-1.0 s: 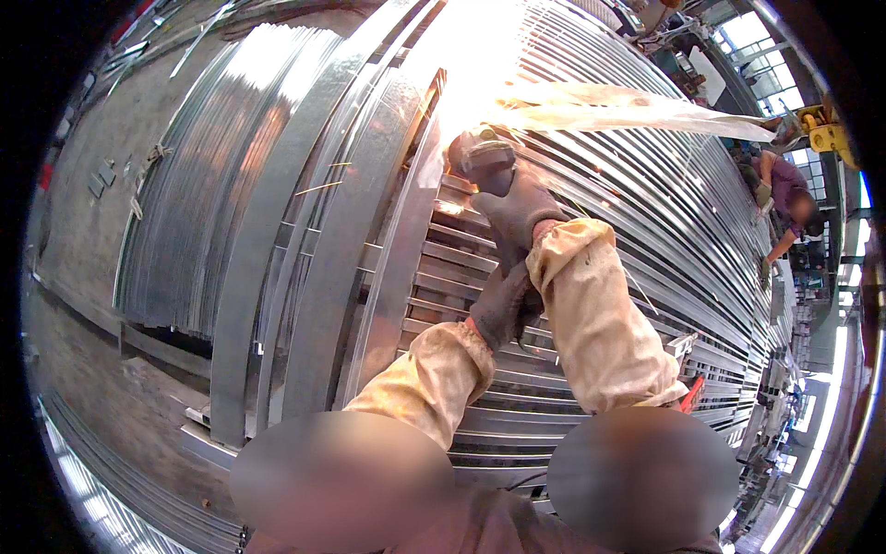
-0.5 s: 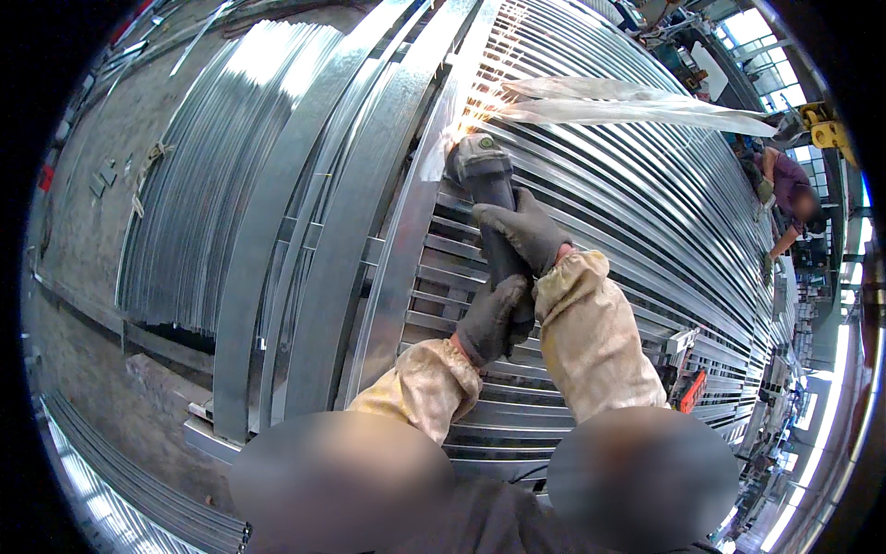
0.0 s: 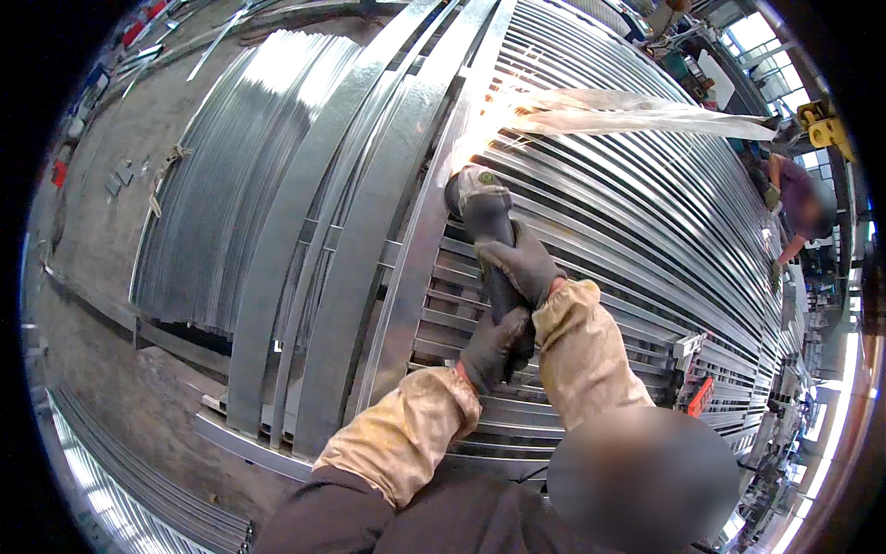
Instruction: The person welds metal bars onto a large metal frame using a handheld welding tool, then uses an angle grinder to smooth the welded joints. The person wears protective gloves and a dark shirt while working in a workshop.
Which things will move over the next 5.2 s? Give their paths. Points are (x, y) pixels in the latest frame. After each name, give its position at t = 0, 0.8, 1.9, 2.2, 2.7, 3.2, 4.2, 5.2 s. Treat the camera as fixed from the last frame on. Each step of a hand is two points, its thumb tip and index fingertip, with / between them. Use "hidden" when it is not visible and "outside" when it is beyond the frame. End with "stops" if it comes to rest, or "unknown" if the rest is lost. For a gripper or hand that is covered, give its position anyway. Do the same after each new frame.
black angle grinder: (491, 241) (486, 250) (489, 273) (494, 276) (502, 275) (493, 295) (495, 270) (470, 325)
left hand: (521, 307)/(529, 316) (525, 318)/(526, 328) (533, 341)/(531, 321) (536, 349)/(536, 332) (536, 356)/(535, 335) (533, 369)/(536, 355) (524, 346)/(528, 333) (513, 400)/(511, 377)
right hand: (478, 242)/(488, 222) (475, 256)/(490, 227) (474, 281)/(492, 250) (476, 291)/(497, 258) (481, 289)/(499, 260) (475, 304)/(496, 274) (476, 276)/(494, 258) (455, 341)/(470, 308)

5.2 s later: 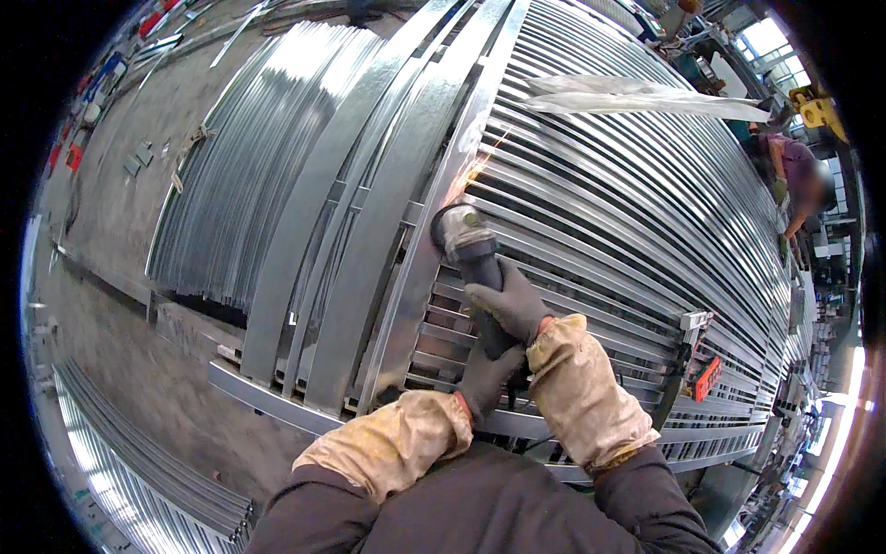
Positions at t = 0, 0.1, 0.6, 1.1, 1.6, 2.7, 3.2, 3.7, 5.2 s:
black angle grinder: (483, 276) (496, 255) (502, 260) (498, 269) (497, 265) (497, 292) (496, 291) (477, 286) (492, 289)
left hand: (523, 347)/(521, 329) (528, 330)/(530, 317) (533, 335)/(533, 318) (533, 337)/(536, 326) (530, 335)/(535, 325) (518, 361)/(522, 346) (516, 357)/(523, 343) (505, 353)/(512, 343) (512, 365)/(517, 357)
right hand: (470, 287)/(483, 264) (479, 266)/(491, 248) (484, 273)/(499, 253) (479, 278)/(502, 254) (475, 273)/(498, 252) (478, 287)/(495, 273) (478, 288)/(493, 272) (461, 282)/(473, 270) (473, 289)/(490, 277)

